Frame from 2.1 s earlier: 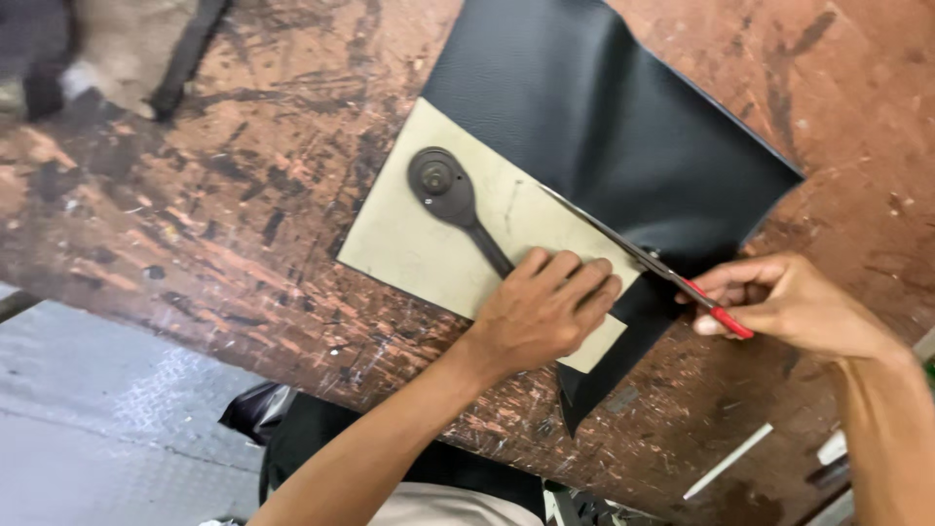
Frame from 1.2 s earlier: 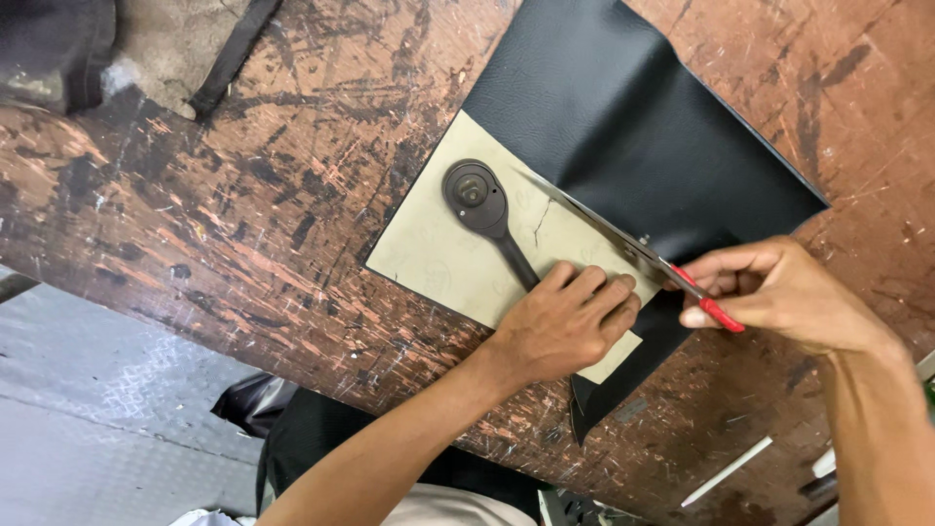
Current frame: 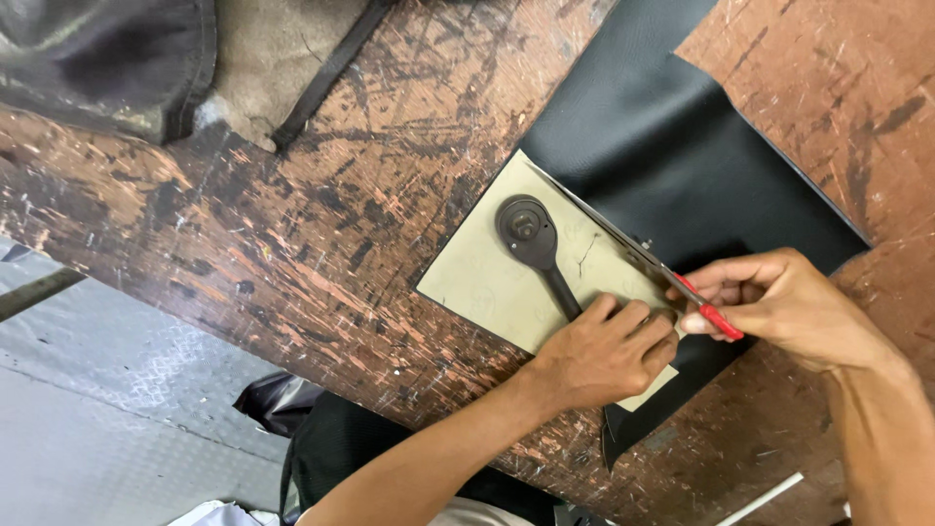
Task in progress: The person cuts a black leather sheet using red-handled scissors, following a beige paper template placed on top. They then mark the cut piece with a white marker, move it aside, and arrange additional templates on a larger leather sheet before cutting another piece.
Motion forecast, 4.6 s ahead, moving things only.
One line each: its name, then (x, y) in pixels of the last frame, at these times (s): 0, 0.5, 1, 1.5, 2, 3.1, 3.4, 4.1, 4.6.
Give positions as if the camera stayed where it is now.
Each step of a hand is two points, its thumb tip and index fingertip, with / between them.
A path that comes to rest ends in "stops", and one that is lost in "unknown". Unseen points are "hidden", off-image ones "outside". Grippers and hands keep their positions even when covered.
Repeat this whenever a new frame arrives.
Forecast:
red-handled scissors: (653, 262) (671, 233) (716, 191) (699, 480) outside outside outside (487, 520) (478, 515)
left hand: (658, 353)/(661, 336) (696, 354)/(697, 337) (768, 341)/(765, 326) (506, 501)/(514, 475) outside outside outside outside outside
right hand: (691, 320)/(676, 292) (721, 304)/(701, 271) (784, 269)/(760, 245) outside outside outside outside outside outside

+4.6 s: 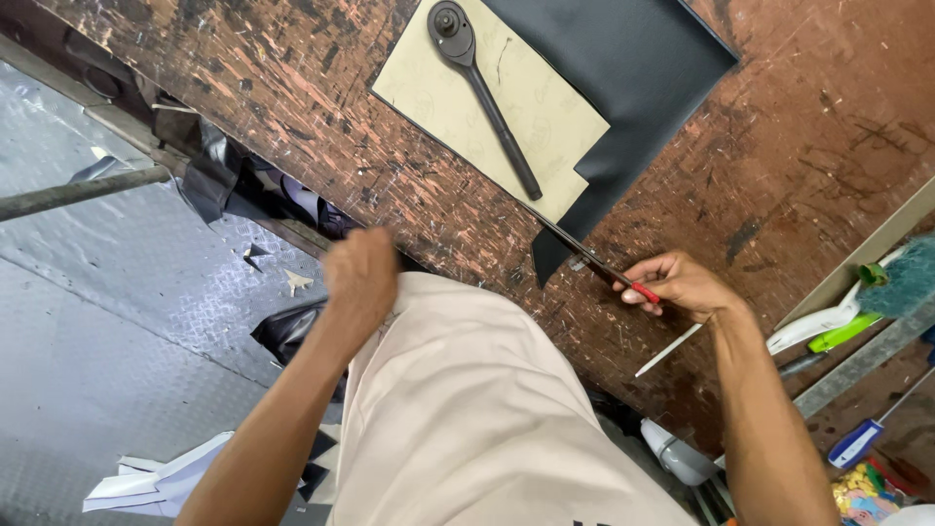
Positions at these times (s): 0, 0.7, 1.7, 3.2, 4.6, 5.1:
red-handled scissors: (593, 260) (606, 277) (573, 225) (552, 206) (527, 184) (514, 175)
left hand: (380, 251)/(382, 248) (530, 206)/(498, 200) (512, 193)/(508, 192) (507, 209)/(501, 203) (505, 225)/(503, 218) (506, 233)/(499, 229)
right hand: (627, 296)/(618, 288) (637, 321)/(628, 309) (607, 261)/(598, 254) (588, 240)/(578, 232) (560, 218)/(554, 209) (546, 209)/(541, 202)

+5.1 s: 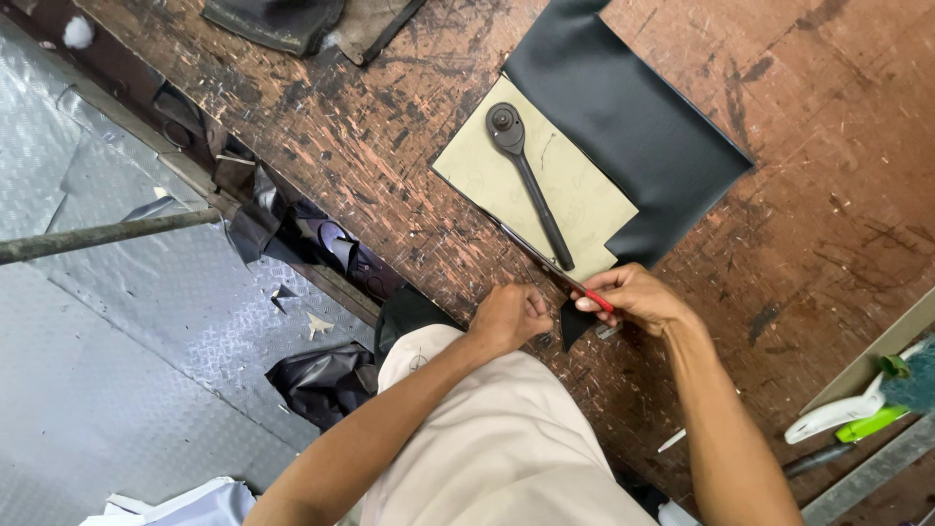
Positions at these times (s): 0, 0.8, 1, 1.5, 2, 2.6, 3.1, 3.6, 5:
red-handled scissors: (555, 270) (539, 259) (529, 252) (519, 245) (510, 240) (500, 234) (508, 257) (411, 224) (307, 115)
left hand: (545, 323)/(539, 319) (543, 336)/(536, 330) (543, 337)/(533, 330) (542, 345)/(534, 337) (538, 343)/(530, 336) (537, 348)/(531, 341) (374, 300)/(373, 290) (351, 135)/(350, 136) (331, 30)/(338, 37)
right hand: (584, 305)/(578, 297) (565, 292)/(562, 286) (556, 287)/(554, 280) (544, 279)/(543, 273) (533, 272)/(533, 268) (521, 266)/(523, 261) (526, 291)/(529, 288) (406, 265)/(409, 260) (270, 135)/(283, 133)

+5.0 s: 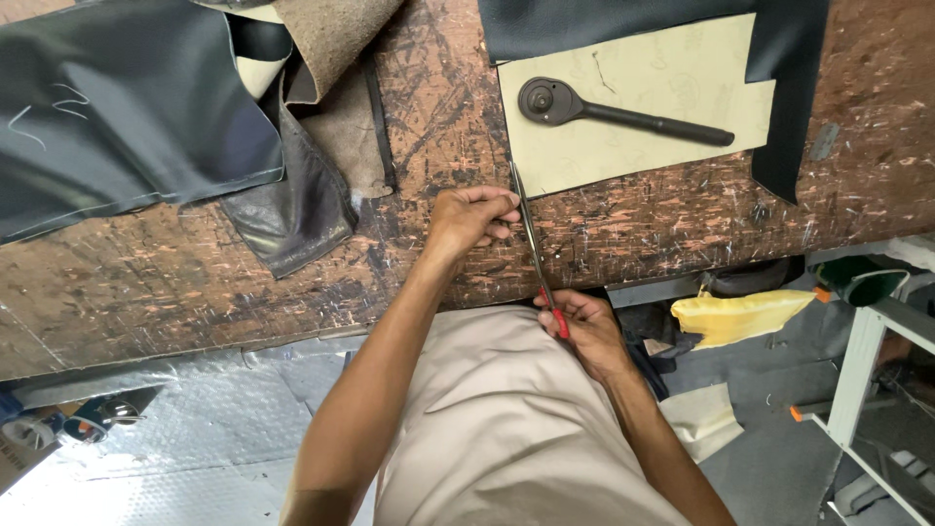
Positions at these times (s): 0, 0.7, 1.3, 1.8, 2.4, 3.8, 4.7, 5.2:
red-handled scissors: (541, 272) (534, 270) (527, 256) (526, 237) (523, 217) (519, 197) (517, 187) (517, 187)
thin leather trimming: hidden hidden hidden hidden (507, 180) (505, 183) (503, 180) (495, 201)
left hand: (510, 201)/(514, 198) (508, 201)/(512, 199) (504, 204)/(508, 201) (503, 208)/(506, 205) (503, 214)/(507, 212) (501, 226)/(504, 224) stops
right hand: (543, 317)/(540, 302) (535, 315)/(531, 303) (528, 300)/(525, 288) (529, 283)/(526, 272) (524, 265)/(521, 256) (518, 243)/(516, 235) (517, 235)/(514, 226) (515, 233)/(512, 225)

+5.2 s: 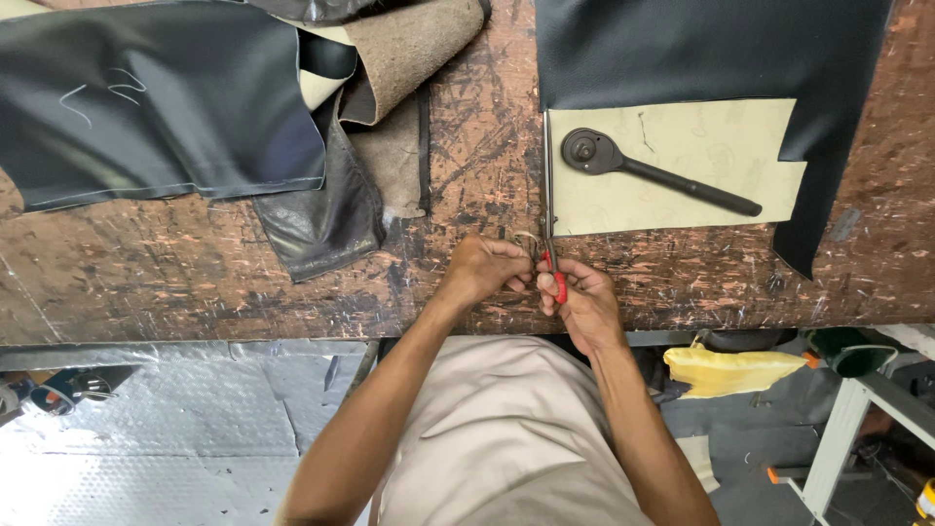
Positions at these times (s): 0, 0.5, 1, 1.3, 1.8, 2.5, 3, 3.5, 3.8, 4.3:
red-handled scissors: (551, 226) (562, 308) (718, 320) (784, 315) outside outside stops
dark ratchet wrench: (657, 175) (657, 175) (657, 175) (657, 175) (663, 172) (445, 222) (431, 212) stops
beige template with marked black reverse: (672, 167) (672, 167) (672, 167) (672, 167) (672, 167) (672, 167) (646, 154) (659, 165) outside (680, 139)
notched black leather piece: hidden hidden hidden hidden hidden hidden hidden (771, 174) (673, 183) (547, 159)
left hand: (528, 263)/(529, 263) (361, 354)/(345, 333) (564, 293)/(562, 286) (604, 275)/(599, 270) (661, 157)/(664, 185) (453, 185)/(417, 185) (614, 125)/(623, 82) (653, 135)/(658, 101) (773, 112)/(754, 76) (543, 173)/(531, 165)
right hand: (544, 276)/(540, 267) (579, 368)/(573, 345) (759, 371)/(743, 355) (827, 366)/(813, 348) outside (858, 210)/(878, 188) (708, 226)/(718, 208) (706, 157)/(693, 134) (779, 68)/(756, 51) (714, 176)/(718, 144)

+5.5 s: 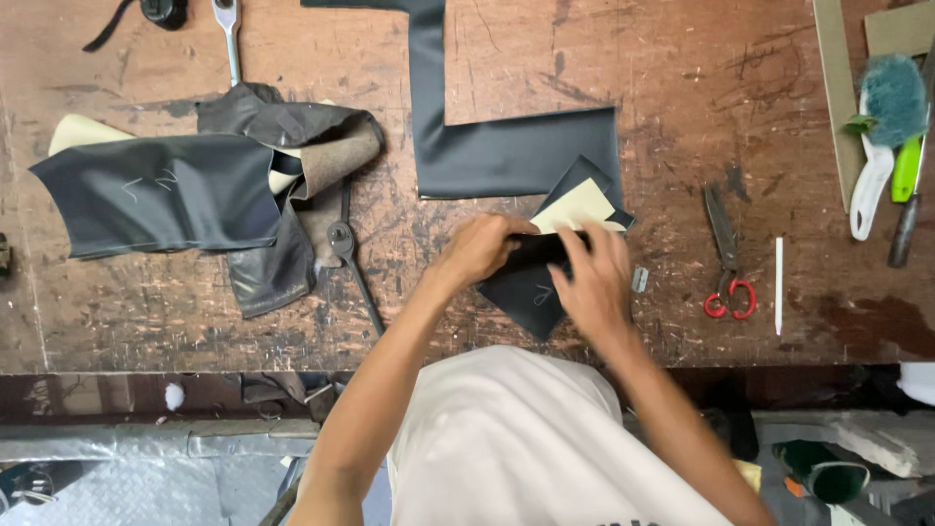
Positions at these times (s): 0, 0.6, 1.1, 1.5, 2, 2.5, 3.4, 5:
beige template with marked black reverse: (538, 275) (519, 279) (469, 289) (460, 273) (454, 274) (454, 274) (454, 274) hidden
notched black leather piece: (570, 226) (536, 210) (560, 233) (560, 226) (542, 255) (532, 256) (532, 256) hidden
white marker: (779, 286) (779, 286) (779, 286) (787, 275) (823, 257) (557, 251) (566, 263) (732, 287)
left hand: (511, 243)/(534, 227) (531, 323)/(558, 295) (466, 302)/(448, 252) (505, 278)/(483, 233) (542, 287)/(526, 235) (533, 285)/(518, 224) (529, 283)/(511, 217) (542, 293)/(555, 268)
right hand: (557, 275)/(565, 237) (537, 169)/(536, 161) (587, 217)/(599, 188) (767, 272)/(787, 244) (810, 248)/(815, 251) (541, 241)/(543, 236) (548, 256)/(551, 254) (699, 273)/(704, 274)

